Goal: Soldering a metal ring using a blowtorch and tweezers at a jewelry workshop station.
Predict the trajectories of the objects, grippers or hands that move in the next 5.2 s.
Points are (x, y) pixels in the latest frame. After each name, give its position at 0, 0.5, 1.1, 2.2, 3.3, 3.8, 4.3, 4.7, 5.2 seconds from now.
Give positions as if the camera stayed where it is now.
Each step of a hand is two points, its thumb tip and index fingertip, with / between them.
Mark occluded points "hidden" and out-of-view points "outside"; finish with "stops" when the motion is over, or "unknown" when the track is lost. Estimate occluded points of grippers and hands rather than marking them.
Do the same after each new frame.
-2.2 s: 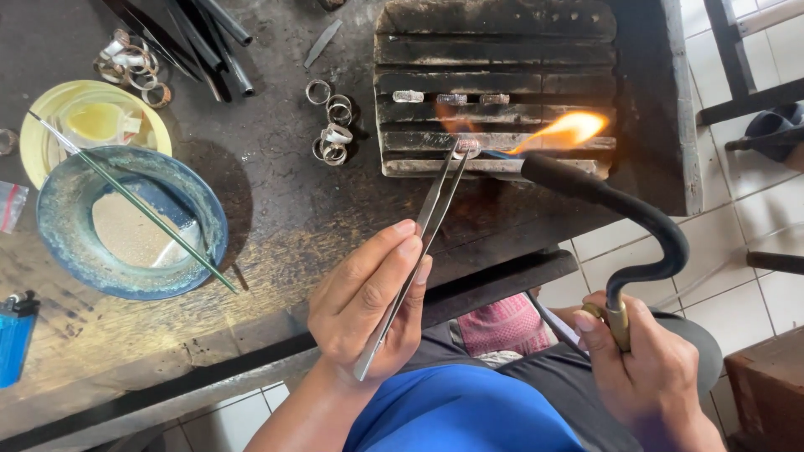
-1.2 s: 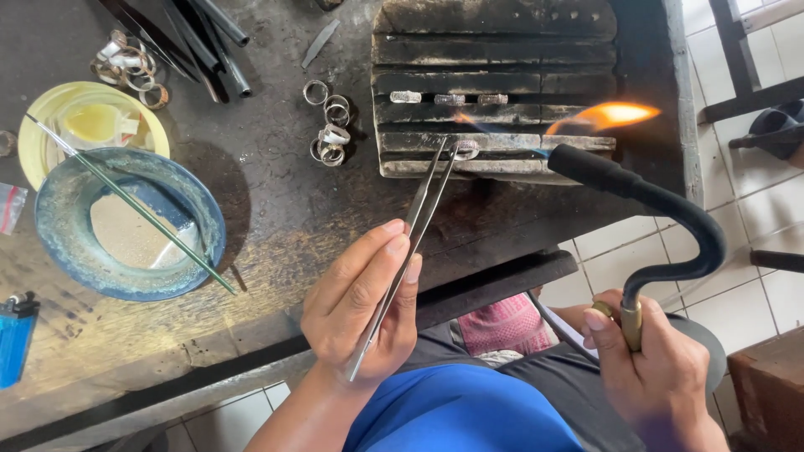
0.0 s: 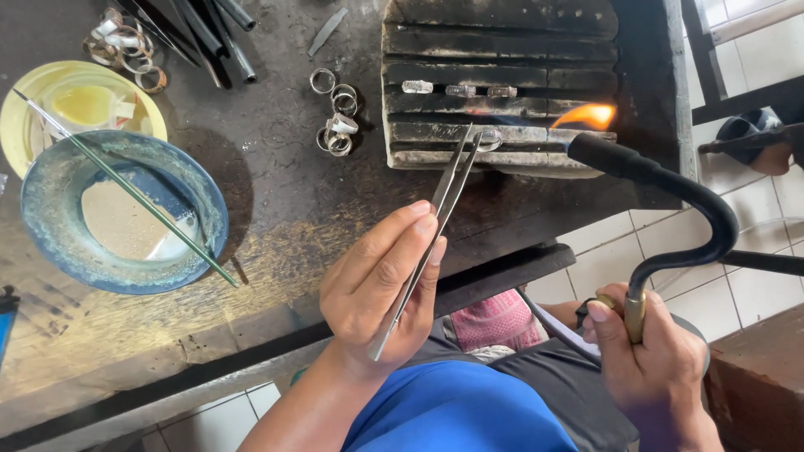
metal tweezers: (428, 241) (436, 243) (402, 226) (420, 43) (455, 74) (464, 82) (460, 91) (431, 199) (470, 217)
blowtorch with curved black neck: (716, 211) (672, 220) (765, 204) (778, 166) (783, 189) (778, 195) (778, 201) (770, 205) (758, 217)
silver ring: (487, 139) (487, 139) (487, 139) (487, 139) (535, 136) (534, 143) stops
left hand: (439, 245)/(432, 225) (445, 246)/(439, 226) (419, 224)/(405, 199) (445, 78)/(450, 65) (512, 106)/(516, 89) (515, 112)/(522, 96) (517, 120)/(523, 92) (454, 202)/(450, 169) (483, 220)/(488, 199)
right hand: (603, 308)/(606, 301) (593, 311)/(594, 305) (617, 299)/(617, 295) (642, 294)/(636, 306) (644, 296)/(638, 310) (643, 300)/(639, 309) (644, 305)/(642, 313) (642, 305)/(640, 326) (639, 313)/(636, 326)

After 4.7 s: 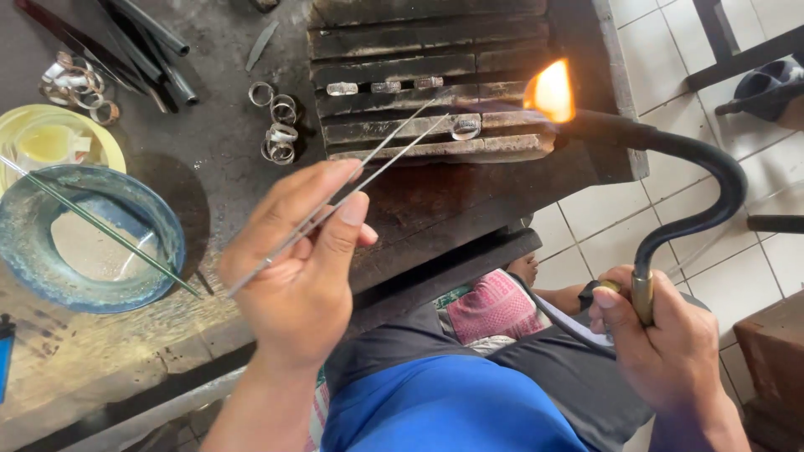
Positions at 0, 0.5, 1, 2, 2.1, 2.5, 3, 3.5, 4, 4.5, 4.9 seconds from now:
metal tweezers: (333, 203) (385, 216) (371, 222) (388, 249) (387, 251) (388, 261) (403, 262) (413, 247) (413, 239) stops
blowtorch with curved black neck: (726, 169) (714, 184) (706, 192) (726, 216) (735, 211) (707, 200) (689, 202) (684, 199) (708, 195) (691, 211) (688, 211)
left hand: (359, 203)/(345, 172) (403, 218)/(398, 197) (383, 227)/(368, 204) (399, 251)/(383, 235) (398, 253)/(381, 237) (397, 261)/(387, 243) (411, 265)/(399, 247) (421, 249)/(408, 233) (423, 246)/(408, 226) (424, 251)/(414, 232) (427, 249)/(414, 233)
right hand: (605, 286)/(608, 308) (602, 295)/(604, 308) (594, 298)/(599, 286) (611, 314)/(618, 305) (622, 313)/(635, 296) (655, 321)/(673, 304) (604, 320)/(615, 305) (598, 310)/(606, 294) (607, 302)/(615, 290) stops

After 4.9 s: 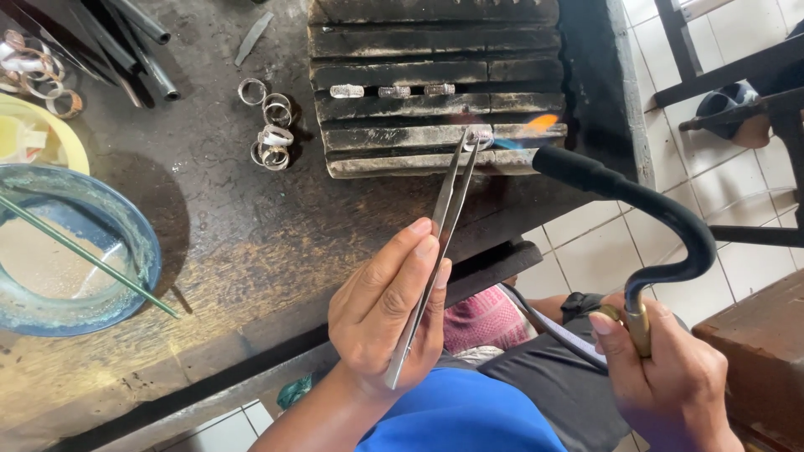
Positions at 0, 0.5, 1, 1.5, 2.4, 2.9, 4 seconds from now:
blowtorch with curved black neck: (691, 226) (690, 227) (700, 230) (689, 232) (691, 229) (677, 235) (695, 229)

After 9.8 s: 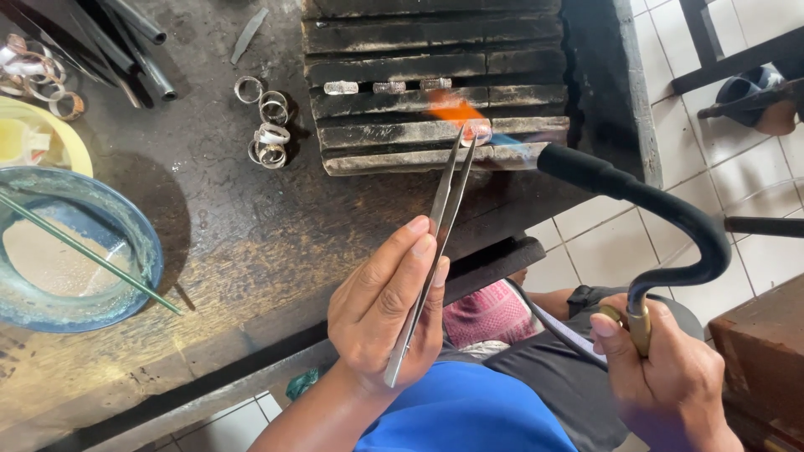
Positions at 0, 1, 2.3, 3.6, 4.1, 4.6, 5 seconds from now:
metal tweezers: (430, 256) (432, 255) (414, 256) (451, 259) stops
blowtorch with curved black neck: (705, 227) (706, 227) (741, 206) (701, 205) (678, 214) (689, 216) (713, 212)
left hand: (441, 263)/(430, 244) (442, 262)/(431, 244) (421, 268)/(407, 246) (458, 267)/(452, 252) stops
right hand: (604, 323)/(612, 309) (607, 321)/(613, 304) (619, 300)/(620, 288) (615, 308)/(615, 300) (608, 313)/(610, 301) (613, 311)/(613, 302) (628, 309)/(632, 295)

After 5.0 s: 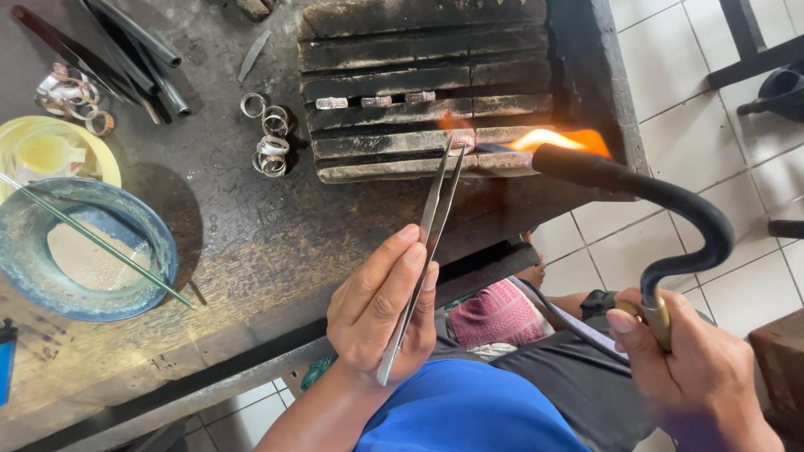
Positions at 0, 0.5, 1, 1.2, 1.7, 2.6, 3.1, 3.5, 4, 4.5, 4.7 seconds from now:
metal tweezers: (421, 261) (422, 261) (421, 260) (421, 261) (422, 260) (422, 259) (421, 261) (419, 261) (399, 267) (371, 265) (376, 256)
blowtorch with curved black neck: (711, 220) (706, 222) (701, 223) (705, 222) (697, 223) (703, 224) (715, 219) (684, 223) (775, 263) (664, 202) (722, 180)
left hand: (430, 268)/(420, 254) (432, 270)/(422, 252) (432, 266)/(422, 252) (432, 268)/(421, 250) (433, 266)/(423, 252) (433, 265)/(423, 251) (430, 268)/(420, 253) (427, 270)/(416, 252) (409, 276)/(393, 255) (382, 270)/(363, 246) (387, 260)/(376, 237)
right hand: (622, 316)/(628, 302) (627, 321)/(635, 304) (621, 321)/(627, 303) (623, 319)/(629, 301) (622, 321)/(628, 301) (621, 320)/(629, 303) (624, 317)/(629, 304) (616, 321)/(620, 304) (654, 296)/(643, 296) (593, 312)/(595, 306) (607, 299)/(610, 290)

